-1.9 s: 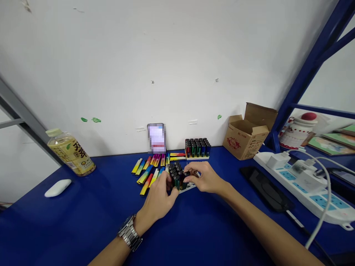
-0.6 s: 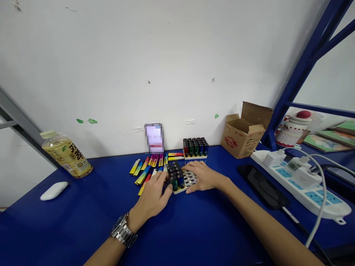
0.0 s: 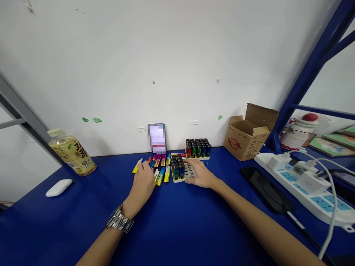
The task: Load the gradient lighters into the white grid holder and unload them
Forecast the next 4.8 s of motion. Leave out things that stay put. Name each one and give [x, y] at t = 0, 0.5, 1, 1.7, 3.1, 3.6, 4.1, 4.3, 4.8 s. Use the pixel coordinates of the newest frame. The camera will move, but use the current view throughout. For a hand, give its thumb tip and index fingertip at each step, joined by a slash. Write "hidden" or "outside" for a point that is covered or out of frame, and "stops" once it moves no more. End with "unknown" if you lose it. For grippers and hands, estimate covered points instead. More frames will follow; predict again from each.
blue-yellow gradient lighter: [156, 176] [157, 175] [179, 174] [202, 161] [186, 155] hidden hidden hidden hidden
blue-yellow gradient lighter: [161, 176] [161, 176] [168, 187] [161, 179] [163, 176] [158, 176] [158, 178] [157, 177] [157, 174]
left hand: [152, 169]/[150, 167] [157, 178]/[152, 182] [177, 180]/[172, 189] [170, 171]/[166, 183] [162, 167]/[166, 184] [158, 164]/[163, 182] [160, 170]/[161, 183] [159, 167]/[160, 181] [157, 165]/[162, 179]
right hand: [186, 181]/[182, 160] [185, 177]/[182, 161] [177, 178]/[170, 172] [193, 158]/[202, 168] [182, 157]/[185, 160] [177, 148]/[167, 142] [176, 141]/[166, 126] [177, 150]/[170, 136] [176, 175]/[178, 181]

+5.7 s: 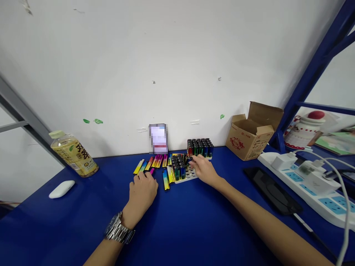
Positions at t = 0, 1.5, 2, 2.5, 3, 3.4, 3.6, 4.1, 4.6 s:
magenta-yellow gradient lighter: [151, 172] [204, 160] [197, 160] [191, 164] hidden hidden hidden hidden hidden
red-yellow gradient lighter: hidden [160, 167] [159, 168] [159, 169] [166, 167] [173, 172] [184, 164] [190, 164] [188, 168]
left hand: [152, 178]/[148, 180] [163, 168]/[163, 160] unknown
right hand: [190, 161]/[191, 167] [204, 153]/[205, 165] [198, 152]/[195, 159] [191, 159]/[194, 169] [190, 161]/[189, 169] [183, 169]/[181, 167] [194, 161]/[190, 160] [194, 162]/[188, 162] [189, 164]/[186, 163]

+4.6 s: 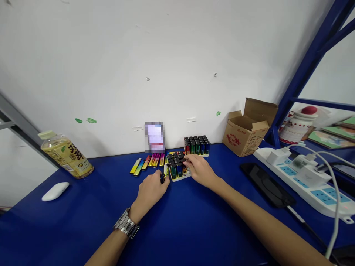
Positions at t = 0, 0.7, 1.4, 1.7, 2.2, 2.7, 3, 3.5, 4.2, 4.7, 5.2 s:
teal-yellow gradient lighter: [163, 177] [195, 154] [201, 158] [201, 158] [194, 164] [189, 164] hidden hidden hidden hidden hidden
blue-yellow gradient lighter: [166, 172] [163, 180] [158, 176] [155, 178] [155, 173] [162, 167] [176, 171] [191, 152] [187, 156] [186, 157] hidden
pale yellow gradient lighter: [135, 166] [135, 166] [135, 166] [135, 166] [135, 166] [135, 166] [135, 166] hidden hidden [146, 161] [165, 170]
blue-yellow gradient lighter: [139, 168] [139, 168] [139, 168] [139, 168] [139, 168] [139, 168] [139, 168] [139, 168] [142, 164] [145, 161] [161, 171]
left hand: [167, 176]/[162, 180] [171, 176]/[169, 172] [157, 163]/[160, 182] [154, 169]/[155, 184] [152, 162]/[159, 174] [161, 168]/[162, 166] [170, 178]/[171, 171] [147, 165]/[145, 157] [138, 173]/[136, 170] [150, 162]/[148, 156] [168, 171]/[165, 162]
right hand: [186, 162]/[183, 161] [194, 155]/[190, 157] [201, 150]/[204, 162] [200, 147]/[202, 163] [188, 162]/[192, 166] [188, 164]/[193, 173] [180, 175]/[181, 172] [194, 151]/[193, 150] [188, 156]/[186, 158] [190, 162]/[189, 168] [166, 191]/[172, 184]

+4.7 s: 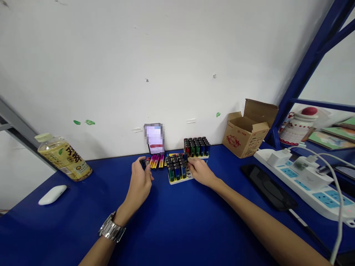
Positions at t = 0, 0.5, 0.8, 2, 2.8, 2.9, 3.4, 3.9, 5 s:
pale yellow gradient lighter: [144, 164] [163, 173] [174, 178] [200, 157] [197, 161] [191, 164] [187, 163] [188, 160] hidden
blue-yellow gradient lighter: [143, 165] [158, 176] [163, 179] [154, 180] [153, 177] [154, 177] [158, 178] [162, 176] [195, 156]
left hand: [149, 165]/[146, 158] [167, 174]/[164, 164] [168, 176]/[166, 166] [153, 168]/[157, 187] [150, 166]/[157, 182] [151, 167]/[158, 183] [156, 167]/[160, 183] [159, 169]/[166, 183] [153, 168]/[153, 158]
right hand: [189, 164]/[188, 170] [164, 194]/[171, 187] [174, 184]/[170, 179] [194, 157]/[201, 167] [195, 153]/[189, 160] [195, 153]/[188, 158] [183, 167]/[186, 162] [184, 163]/[188, 163] [198, 154]/[196, 155]

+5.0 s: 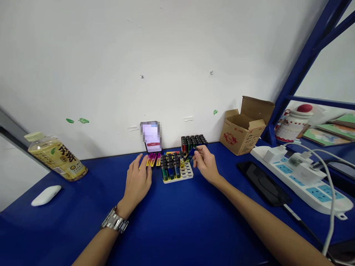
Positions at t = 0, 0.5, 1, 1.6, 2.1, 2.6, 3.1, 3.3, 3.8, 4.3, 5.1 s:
blue-yellow gradient lighter: [192, 154] [184, 160] [183, 163] hidden hidden hidden hidden hidden hidden hidden hidden
magenta-yellow gradient lighter: [149, 160] [145, 168] [160, 166] [188, 163] [201, 156] [198, 159] [197, 155] [195, 160] [186, 164] hidden hidden
red-yellow gradient lighter: hidden hidden hidden [156, 170] [151, 171] [150, 177] [151, 178] [151, 178] [151, 171] [162, 175] [185, 167]
left hand: [150, 166]/[150, 156] [142, 172]/[141, 172] unknown
right hand: [195, 152]/[194, 153] [187, 161]/[186, 163] [187, 163]/[187, 167] [191, 158]/[184, 159] [192, 154]/[201, 162] [187, 156]/[197, 165] [191, 155]/[193, 163] [197, 151]/[188, 158] [186, 160]/[186, 162] [175, 177]/[176, 170] [186, 166]/[189, 170]

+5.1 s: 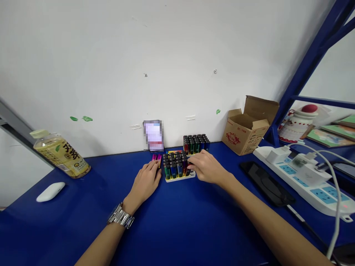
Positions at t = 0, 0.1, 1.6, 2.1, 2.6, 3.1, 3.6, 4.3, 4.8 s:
white grid holder: [179, 171] [178, 170] [168, 170] stops
magenta-yellow gradient lighter: [159, 158] [157, 164] [200, 155] [199, 159] [196, 161] [191, 160] [184, 157] [179, 158] [179, 159]
pink-yellow gradient lighter: [154, 158] [151, 162] [172, 175] [175, 176] [173, 182] [173, 187] [172, 177] [178, 177] [184, 165]
left hand: [160, 169]/[161, 165] [158, 169]/[156, 171] [170, 179]/[170, 167] [174, 183]/[175, 171] [172, 180]/[172, 191] [171, 179]/[162, 193] [168, 173]/[171, 186] [173, 175]/[179, 180] [172, 180]/[173, 174]
right hand: [188, 165]/[191, 169] [185, 167]/[191, 167] [193, 155]/[195, 160] [193, 159]/[198, 166] [188, 159]/[196, 169] [193, 152]/[186, 160] [185, 155]/[185, 155] [183, 157]/[180, 154] [188, 158]/[186, 161]

